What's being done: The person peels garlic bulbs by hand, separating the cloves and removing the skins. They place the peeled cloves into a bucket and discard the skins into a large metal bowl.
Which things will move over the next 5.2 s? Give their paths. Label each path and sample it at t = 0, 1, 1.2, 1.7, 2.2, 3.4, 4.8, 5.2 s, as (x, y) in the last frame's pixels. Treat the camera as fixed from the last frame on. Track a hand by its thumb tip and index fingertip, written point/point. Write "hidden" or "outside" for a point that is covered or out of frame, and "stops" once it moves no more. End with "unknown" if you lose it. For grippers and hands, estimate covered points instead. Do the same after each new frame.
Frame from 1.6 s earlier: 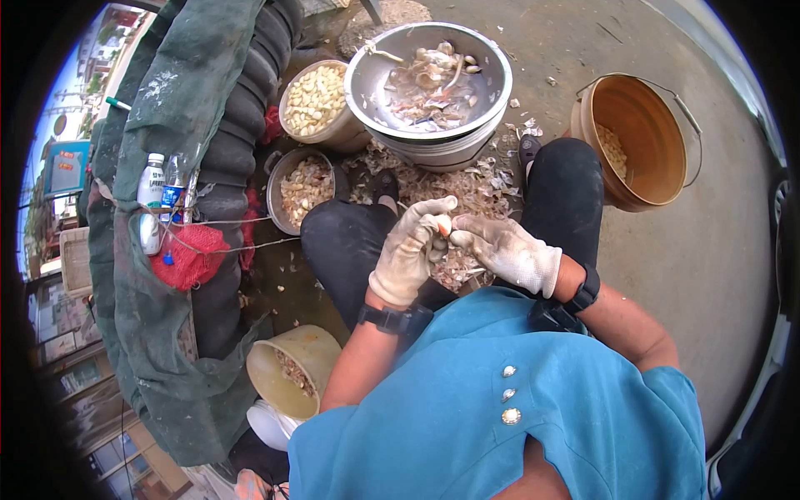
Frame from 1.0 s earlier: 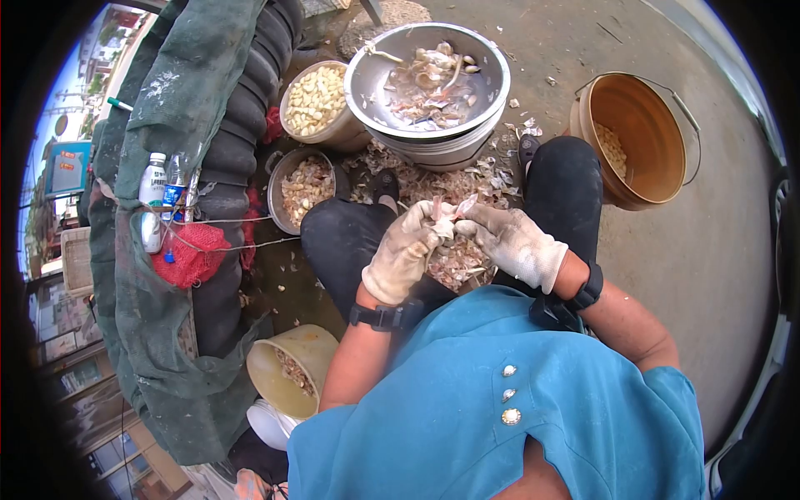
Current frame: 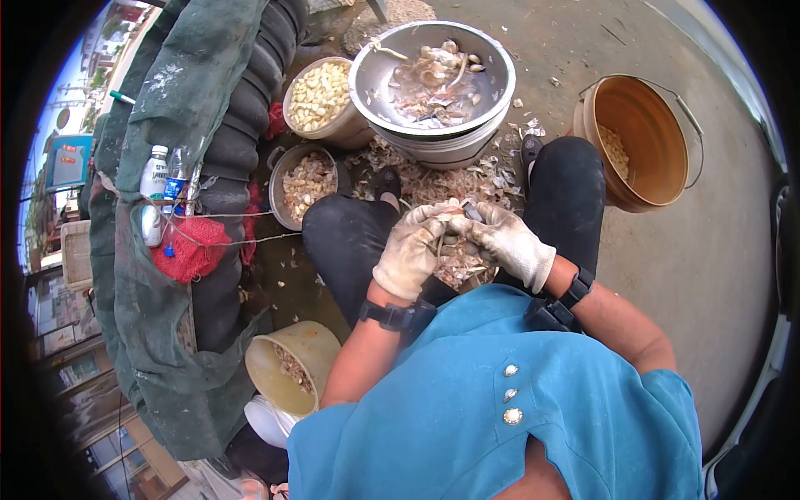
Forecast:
small dark knife: (472, 212) (474, 208) (475, 207) (479, 208) (489, 194) (593, 102) (444, 89) (438, 54)
left hand: (439, 219)/(451, 208) (446, 212)/(458, 211) (448, 213)/(458, 210) (443, 213)/(454, 208) (433, 209)/(445, 202) (450, 207)/(451, 204) (455, 117)/(472, 120) (379, 76)/(389, 75)
right hand: (455, 221)/(456, 226) (456, 227)/(453, 217) (458, 232)/(459, 217) (466, 228)/(455, 209) (480, 212)/(466, 201) (579, 103)/(580, 109) (449, 96)/(447, 87) (427, 75)/(423, 59)

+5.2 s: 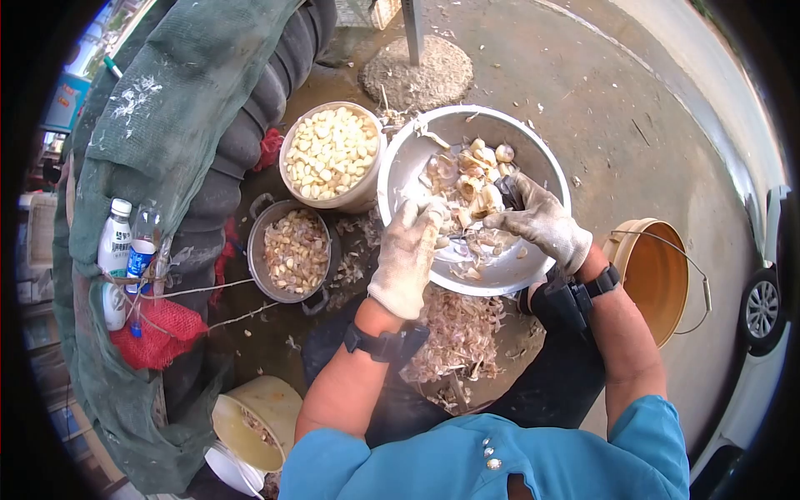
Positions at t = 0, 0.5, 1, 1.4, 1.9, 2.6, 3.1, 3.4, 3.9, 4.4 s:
small dark knife: (510, 192) (514, 194) hidden hidden hidden (474, 204) (470, 219) (471, 223) (468, 229) hidden
whole garlic bulb: (438, 212) (465, 207) (470, 209) (471, 206) (459, 219) (447, 213) (445, 219) (445, 223) (445, 227) (451, 238)
left hand: (436, 212)/(443, 203) (463, 217)/(460, 193) (460, 220)/(463, 197) (462, 218)/(466, 195) (444, 210)/(462, 211) (447, 209)/(445, 196) (448, 206)/(448, 203) (450, 211)/(449, 208) (444, 218)/(442, 209) (444, 216)/(447, 221)
right hand: (490, 221)/(487, 187) (491, 216)/(490, 201) (499, 193)/(488, 199) (519, 183)/(497, 179) (500, 199)/(492, 216) (480, 219)/(471, 209) (472, 239)/(472, 212) (473, 241)/(472, 214) (471, 242)/(469, 226) (466, 246)/(458, 235)

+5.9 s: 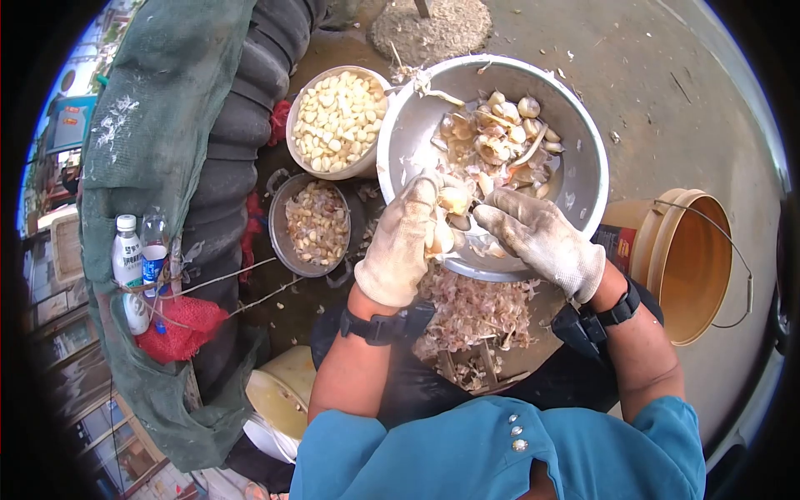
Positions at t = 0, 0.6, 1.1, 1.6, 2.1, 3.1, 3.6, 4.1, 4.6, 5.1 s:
left hand: (426, 185)/(456, 190) (449, 198)/(457, 174) (442, 195)/(454, 181) (458, 210)/(474, 193) (447, 206)/(460, 195) (451, 197)/(463, 173) (467, 213)/(475, 175) (465, 227)/(476, 191) (456, 207)/(478, 186) (439, 196)/(459, 179)
right hand: (482, 219)/(477, 211) (484, 212)/(476, 199) (480, 223)/(472, 217) (489, 210)/(480, 220) (484, 225)/(466, 205) (485, 217)/(474, 204) (491, 214)/(480, 203) (492, 220)/(479, 209) (499, 213)/(481, 205) (490, 234)/(474, 210)

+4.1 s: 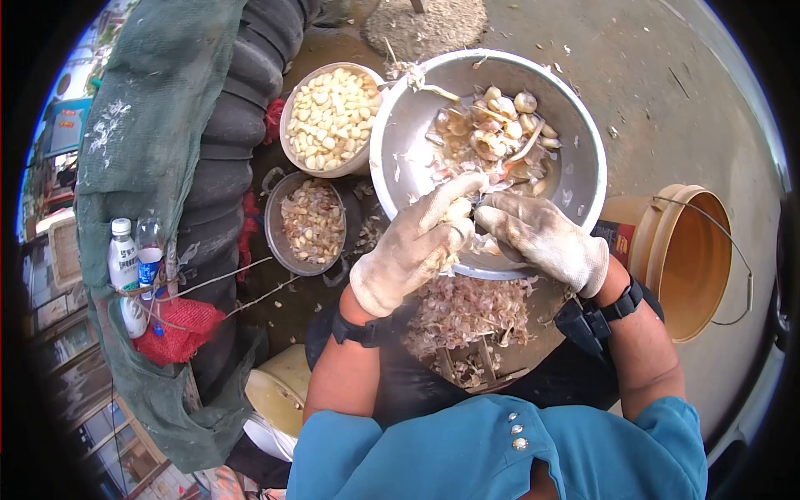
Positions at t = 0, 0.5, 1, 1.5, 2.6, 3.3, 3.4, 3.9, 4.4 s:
small dark knife: (476, 201) hidden hidden hidden (503, 172) (499, 175) (501, 174) (509, 173) hidden
whole garlic bulb: (459, 212) (457, 215) (450, 217) (461, 209) (462, 206) (472, 215) (474, 214) (477, 212) (472, 218)
left hand: (460, 226)/(471, 189) (449, 206)/(473, 184) (432, 195)/(453, 176) (459, 200)/(468, 177) (460, 198)/(470, 175) (486, 215)/(481, 203) (477, 214)/(479, 208) (472, 214)/(478, 207) (470, 211)/(478, 202)
right hand: (487, 219)/(475, 208) (494, 212)/(476, 203) (485, 234)/(469, 208) (500, 204)/(486, 191) (489, 194)/(486, 181) (487, 185)/(487, 196) (495, 184)/(492, 196) (495, 180)/(492, 190) (499, 186)/(483, 205)

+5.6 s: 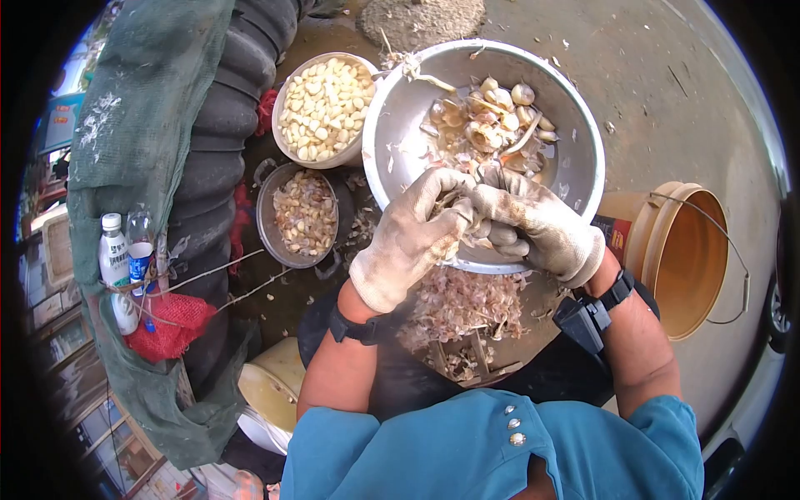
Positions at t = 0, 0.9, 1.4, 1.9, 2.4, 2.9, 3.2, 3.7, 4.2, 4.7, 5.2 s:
small dark knife: (494, 177) (488, 180) (486, 181) (492, 183) (502, 175) (492, 174) (505, 163) (625, 194) (710, 231) (601, 352) (498, 444)
whole garlic bulb: (460, 216) (451, 199) (447, 193) (436, 187) (441, 186) (456, 203) (455, 198) (443, 203) (451, 242) (461, 355) (454, 437)
peeled garlic cloves: hidden (477, 205) (476, 204) (470, 196) (479, 187) (480, 187) (481, 187) (500, 182) (684, 241) hidden hidden
left hand: (468, 208)/(473, 197) (452, 194)/(461, 175) (463, 196)/(463, 173) (435, 183)/(436, 163) (442, 189)/(443, 163) (466, 203)/(476, 182) (462, 198)/(470, 178) (429, 184)/(450, 180) (462, 249)/(451, 204) (447, 356)/(463, 328) (459, 447)/(471, 410)
right hand: (482, 195)/(469, 204) (493, 184)/(476, 184) (490, 199)/(468, 194) (474, 203)/(459, 177) (479, 198)/(474, 172) (481, 184)/(467, 187) (497, 165)/(486, 192) (514, 162)/(505, 171) (700, 231)/(684, 241) (588, 359)/(582, 349) (479, 456)/(482, 438)

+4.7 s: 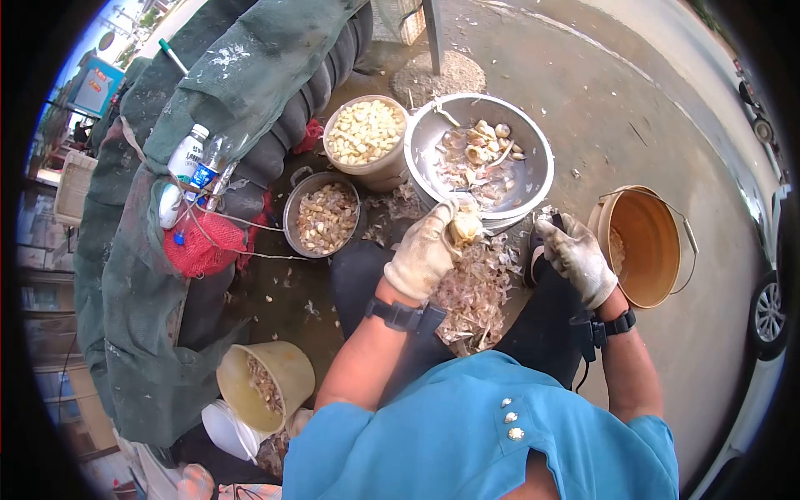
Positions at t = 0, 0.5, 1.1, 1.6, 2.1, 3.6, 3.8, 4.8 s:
small dark knife: (556, 222) (501, 265) (513, 279) (521, 288) (505, 285) (508, 284) (508, 283) (492, 301)
whole garlic bulb: (465, 226) (466, 275) (485, 295) (468, 293) (468, 289) (478, 304) (478, 302) (471, 302)
left hand: (457, 223)/(466, 205) (470, 287)/(476, 252) (479, 310)/(486, 279) (469, 313)/(464, 263) (474, 311)/(474, 268) (482, 315)/(491, 285) (479, 311)/(491, 288) (476, 310)/(483, 283)
right hand: (548, 223)/(545, 231) (488, 274)/(487, 278) (497, 286)/(497, 292) (508, 301)/(500, 287) (486, 298)/(488, 284) (506, 297)/(479, 293) (507, 290)/(485, 292) (492, 314)/(488, 314)

